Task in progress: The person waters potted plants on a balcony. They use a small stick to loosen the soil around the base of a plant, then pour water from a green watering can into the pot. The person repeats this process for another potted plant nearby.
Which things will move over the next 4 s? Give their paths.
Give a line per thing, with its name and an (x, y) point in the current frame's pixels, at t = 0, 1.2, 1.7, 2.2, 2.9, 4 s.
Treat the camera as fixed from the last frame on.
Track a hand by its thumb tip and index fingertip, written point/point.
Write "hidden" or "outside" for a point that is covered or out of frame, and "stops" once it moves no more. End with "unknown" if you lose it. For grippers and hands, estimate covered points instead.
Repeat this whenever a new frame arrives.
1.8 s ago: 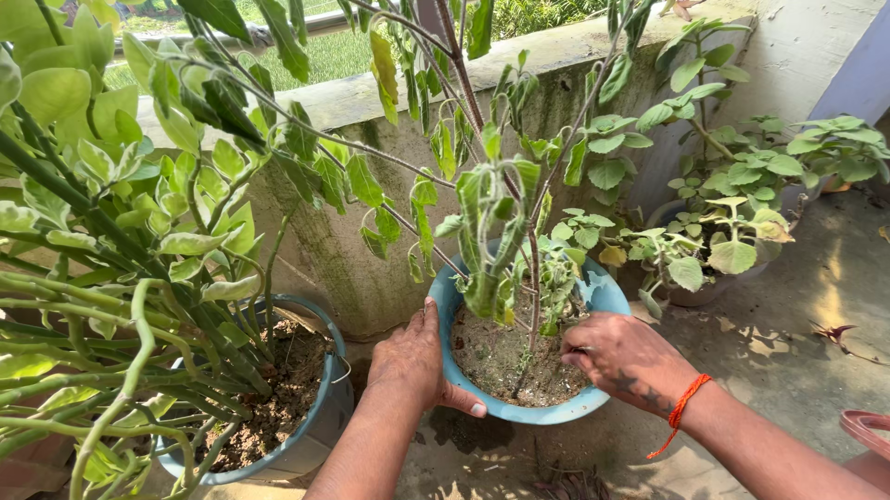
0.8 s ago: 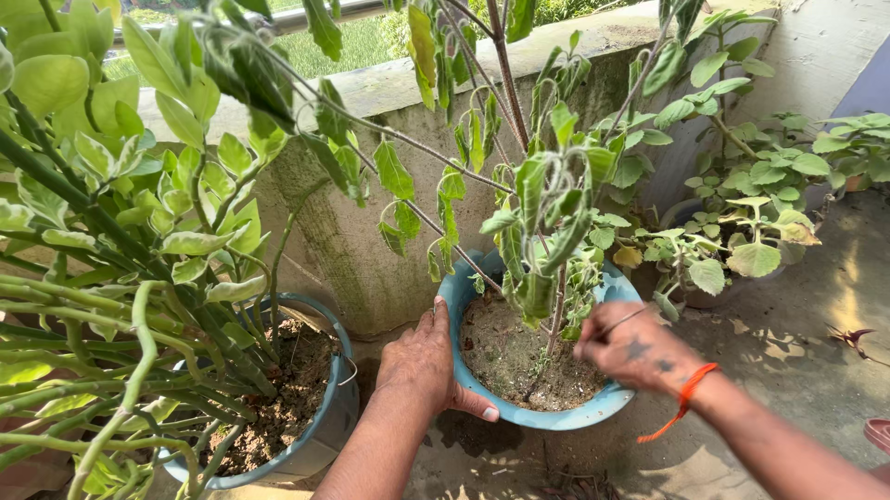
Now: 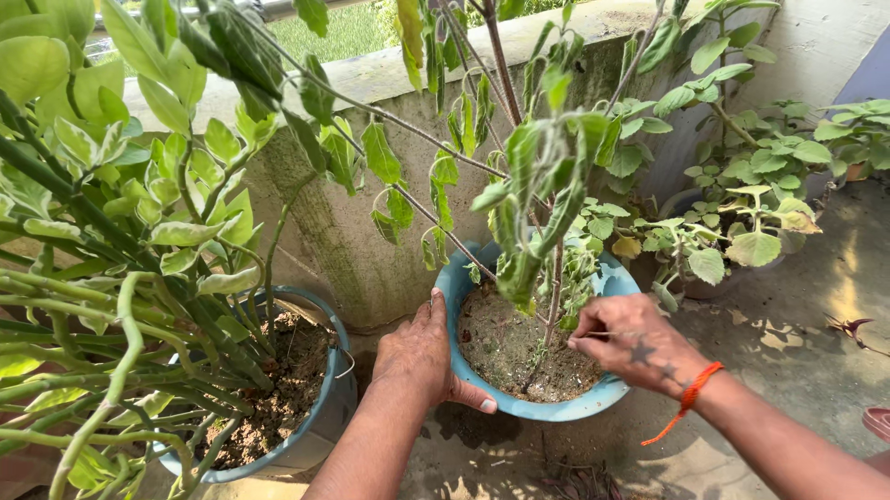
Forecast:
thin wooden stick: (597, 333) (598, 360) (613, 330) (577, 387) (616, 342) (692, 360)
left hand: (486, 425)/(427, 289) (487, 427)/(427, 289) (485, 423)/(425, 288) (485, 423)/(425, 287) (486, 425)/(427, 288) (468, 336)/(415, 300)
right hand: (571, 346)/(581, 351) (575, 364)/(585, 371) (563, 363)/(582, 364) (546, 389)/(556, 392) (563, 358)/(584, 359) (614, 348)/(636, 348)

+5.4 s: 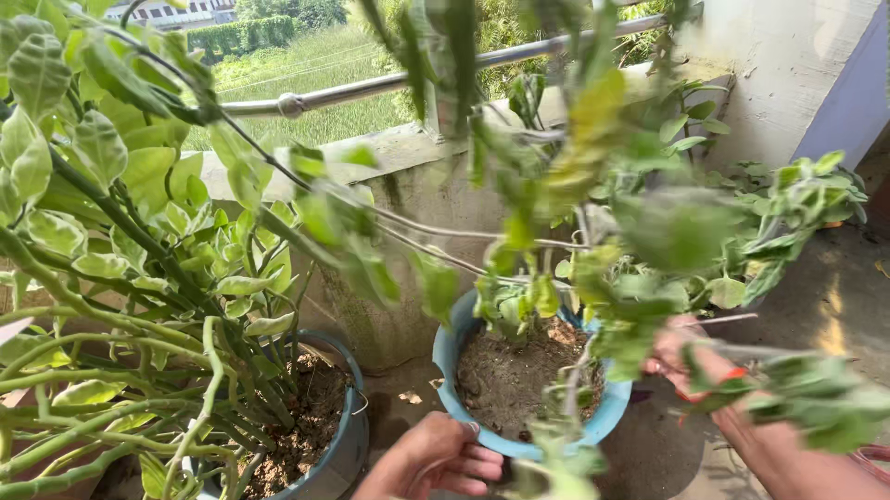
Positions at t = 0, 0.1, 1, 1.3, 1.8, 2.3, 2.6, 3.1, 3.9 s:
thin wooden stick: (720, 319) (720, 325) (716, 389) (694, 380) (724, 347) (722, 371) (717, 354) (668, 366) (590, 325)
light blue pot with tall wilted plant: (531, 372) (527, 372) (532, 371) (537, 371) (564, 360) (560, 354) (548, 359) (538, 365) (541, 365)
left hand: (456, 432)/(479, 439) (483, 430)/(490, 453) (532, 342)/(537, 287) (533, 329)/(539, 281) (628, 317)/(619, 257) (485, 376)/(472, 372) (494, 402)/(490, 411) (514, 443)/(443, 337) (515, 452)/(445, 338)
right hand: (632, 329)/(640, 334) (640, 322)/(644, 321) (619, 402)/(629, 406) (607, 405)/(623, 407) (643, 358)/(654, 360) (638, 384)/(649, 391) (631, 367)/(642, 373) (598, 381)/(606, 382) (568, 359)/(577, 358)

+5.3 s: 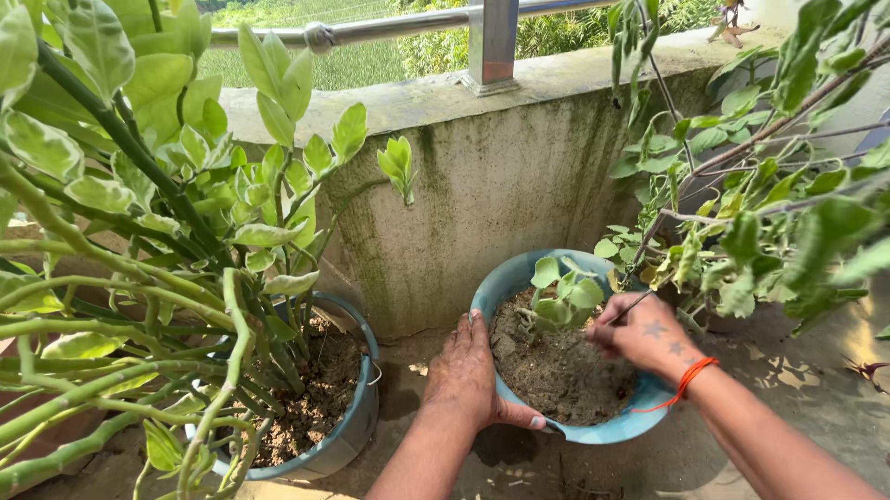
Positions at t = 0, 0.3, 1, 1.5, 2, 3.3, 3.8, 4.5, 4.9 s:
thin wooden stick: (627, 308) (636, 303) (629, 309) (627, 310) (618, 317) (580, 340) (584, 349) (591, 361) (603, 357)
right hand: (584, 336)/(599, 339) (595, 330)/(606, 331) (600, 343)/(611, 343) (596, 342)/(606, 346) (586, 348)/(598, 349) (548, 359)/(554, 361) (545, 369)/(556, 373) (574, 353)/(577, 359) (553, 367)/(558, 369)

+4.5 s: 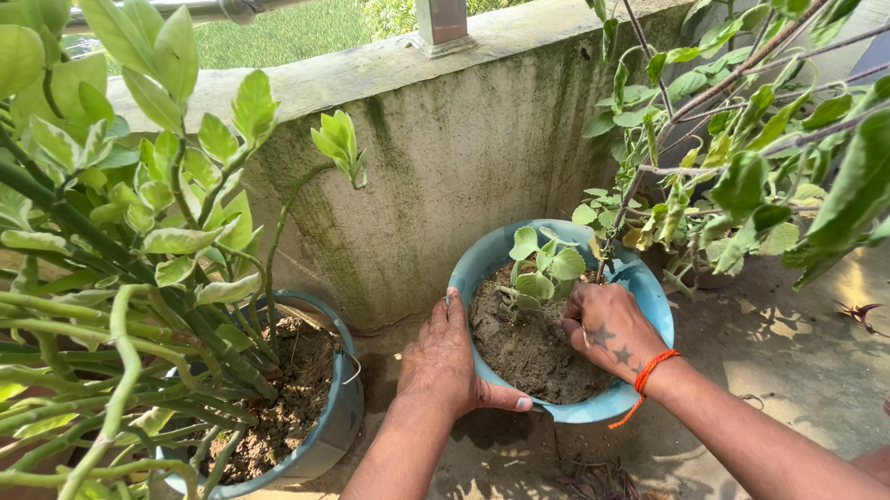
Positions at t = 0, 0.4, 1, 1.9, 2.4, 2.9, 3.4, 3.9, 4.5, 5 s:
thin wooden stick: (583, 331) (595, 325) (613, 317) (683, 334) (688, 328) (683, 316) (681, 313) (666, 312) (661, 316) (639, 287)
left hand: (526, 423)/(444, 290) (525, 422)/(444, 289) (526, 422)/(444, 288) (548, 342)/(548, 340) (507, 356)/(514, 355) (561, 373)/(588, 367) (599, 367)/(601, 361) (594, 361)/(597, 357) (484, 406)/(416, 310) (527, 416)/(450, 281)
right hand: (565, 324)/(568, 329) (544, 340)/(550, 342) (571, 315)/(585, 315) (618, 323)/(630, 325) (618, 319)/(636, 322) (622, 317)/(641, 318) (630, 314)/(641, 315) (625, 319)/(637, 314) (621, 331)/(617, 327) (609, 313)/(610, 309)

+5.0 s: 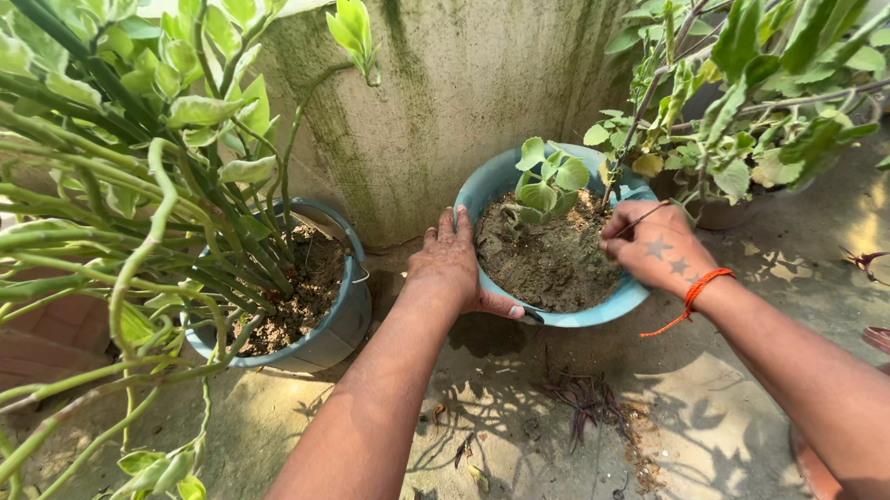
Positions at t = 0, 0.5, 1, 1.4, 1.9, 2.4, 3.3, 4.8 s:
thin wooden stick: (638, 219) (604, 199) (591, 229) (603, 195) (598, 212) (601, 209) (584, 219) (571, 238)
right hand: (606, 243)/(608, 240) (589, 237)/(596, 226) (587, 248)/(590, 245) (588, 235)/(592, 232) (587, 245)/(594, 241) (584, 242)/(591, 241) (577, 238)/(585, 232) (580, 238)/(580, 239)

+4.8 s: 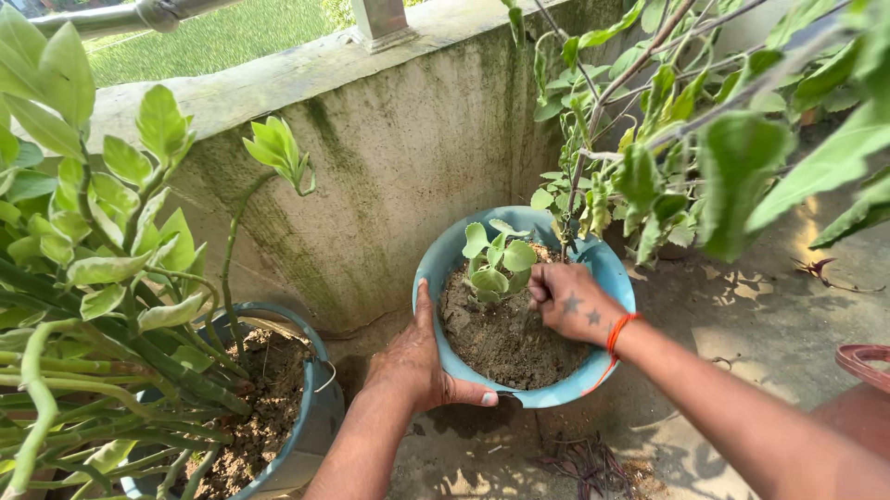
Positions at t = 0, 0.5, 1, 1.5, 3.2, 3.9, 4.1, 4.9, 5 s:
thin wooden stick: (535, 296) (535, 308) (505, 299) (467, 289) (414, 282) (437, 282) (430, 283) (423, 307) (421, 299)
light blue pot with tall wilted plant: (523, 307) (523, 309) (527, 310) (527, 310) (529, 313) (507, 322) (515, 322) (526, 307) (530, 301)
green plastic watering mug: hidden hidden outside outside hidden (690, 320) (729, 337) outside outside
left hand: (491, 409)/(407, 280) (489, 410)/(407, 281) (497, 348)/(465, 308) (527, 312)/(522, 300) (456, 275)/(462, 297) (466, 278)/(465, 290) (459, 277)/(459, 290) (450, 338)/(465, 354) (454, 330)/(470, 348)
right hand: (544, 294)/(545, 296) (557, 287)/(547, 284) (548, 320)/(547, 306) (638, 308)/(633, 290) unknown

